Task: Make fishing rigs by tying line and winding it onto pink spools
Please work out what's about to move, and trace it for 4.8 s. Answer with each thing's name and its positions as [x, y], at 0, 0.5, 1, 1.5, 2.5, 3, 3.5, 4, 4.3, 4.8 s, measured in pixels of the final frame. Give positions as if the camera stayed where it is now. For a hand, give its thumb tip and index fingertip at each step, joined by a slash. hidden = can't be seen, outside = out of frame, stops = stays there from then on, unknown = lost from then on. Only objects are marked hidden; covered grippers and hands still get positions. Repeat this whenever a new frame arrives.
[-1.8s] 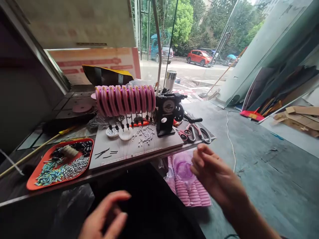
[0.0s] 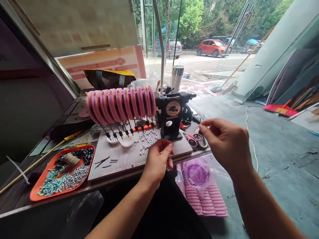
thin purple fishing line strand: [186, 136] [179, 128] [180, 131] [177, 126] [180, 127] [180, 123] [179, 124] [179, 121] [180, 122] [177, 124]
left hand: [173, 142]/[173, 146] [180, 139]/[177, 127] [182, 142]/[182, 128] [186, 142]/[182, 123] [181, 138]/[174, 122] [182, 141]/[173, 125] [183, 139]/[177, 123] [183, 142]/[180, 123] [183, 143]/[181, 124] [186, 138]/[181, 122]
right hand: [202, 126]/[201, 128] [184, 116]/[182, 119] [187, 119]/[183, 114] [182, 119]/[180, 116] [185, 123]/[185, 119] [188, 116]/[186, 115] [184, 116]/[184, 119] [188, 116]/[184, 115] [187, 115]/[186, 110] [182, 119]/[182, 117]

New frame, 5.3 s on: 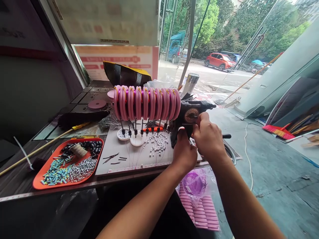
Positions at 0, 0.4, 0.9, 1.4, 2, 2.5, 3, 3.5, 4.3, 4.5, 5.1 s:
thin purple fishing line strand: [191, 128] [189, 153] [191, 180] [190, 200] [189, 205] [181, 195] [181, 196] [184, 199] [182, 196] stops
left hand: [194, 145]/[188, 127] [191, 179]/[186, 156] [188, 226]/[193, 196] [185, 228]/[190, 219] [202, 202]/[193, 206] [171, 169]/[170, 162] [185, 183]/[180, 188] [186, 196]/[180, 202] [191, 202]/[182, 210] [191, 203]/[180, 211] [187, 195]/[181, 197]
right hand: [197, 125]/[196, 122] [197, 150]/[196, 144] [197, 181]/[190, 180] [193, 205]/[191, 215] [189, 218]/[183, 229] [179, 218]/[179, 231] [176, 222]/[175, 236] [177, 226]/outside [182, 220]/[175, 216] [184, 215]/[178, 218] [179, 218]/[176, 226]

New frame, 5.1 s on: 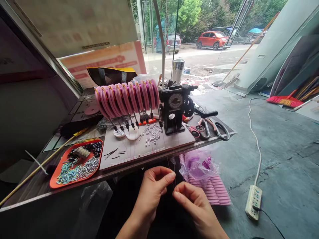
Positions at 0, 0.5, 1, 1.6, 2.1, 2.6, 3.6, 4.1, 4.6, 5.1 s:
thin purple fishing line strand: [175, 175] [176, 176] [176, 177] [177, 178] [177, 178] [177, 178] [179, 184] [184, 179] [207, 178] hidden
left hand: [178, 173]/[175, 176] [177, 174]/[171, 182] [178, 175]/[176, 181] [180, 183]/[177, 191] [182, 182]/[177, 189] [183, 183]/[179, 190] [180, 183]/[176, 192] [179, 181]/[171, 191] [179, 179]/[172, 175] [215, 158]/[213, 146]
right hand: [174, 193]/[175, 201] [177, 194]/[178, 202] [176, 194]/[178, 203] [178, 190]/[177, 196] [176, 191]/[175, 197] [178, 191]/[175, 199] [179, 190]/[180, 202] [212, 168]/[209, 175] [269, 161]/[264, 170] [300, 188]/[303, 192]

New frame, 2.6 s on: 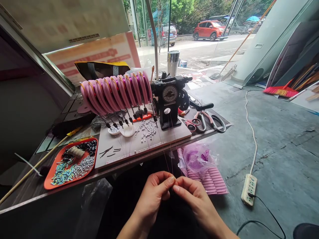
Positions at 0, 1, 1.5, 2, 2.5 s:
thin purple fishing line strand: [173, 173] [174, 178] [180, 173] [203, 170] hidden
left hand: [178, 177]/[175, 185] [176, 177]/[172, 186] [174, 175]/[168, 185] [175, 173]/[169, 169] [211, 151]/[209, 139]
right hand: [173, 186]/[172, 193] [175, 184]/[176, 196] [207, 161]/[204, 168] [262, 150]/[257, 160] [291, 174]/[293, 178]

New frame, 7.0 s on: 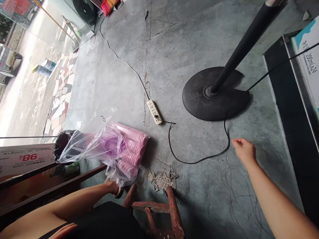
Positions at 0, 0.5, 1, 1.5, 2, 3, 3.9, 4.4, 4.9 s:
thin purple fishing line strand: [232, 142] [86, 238] outside outside outside outside outside outside outside
right hand: [229, 138]/[228, 140] outside outside outside outside outside outside outside unknown

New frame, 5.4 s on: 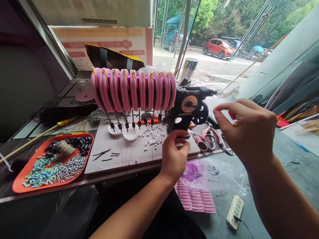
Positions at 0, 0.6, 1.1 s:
thin purple fishing line strand: [199, 126] [188, 128] [189, 125]
left hand: [190, 142]/[188, 136] [194, 146]/[195, 131] [197, 149]/[194, 130]
right hand: [216, 110]/[215, 114] [198, 116]/[194, 113] [198, 113]/[196, 108]

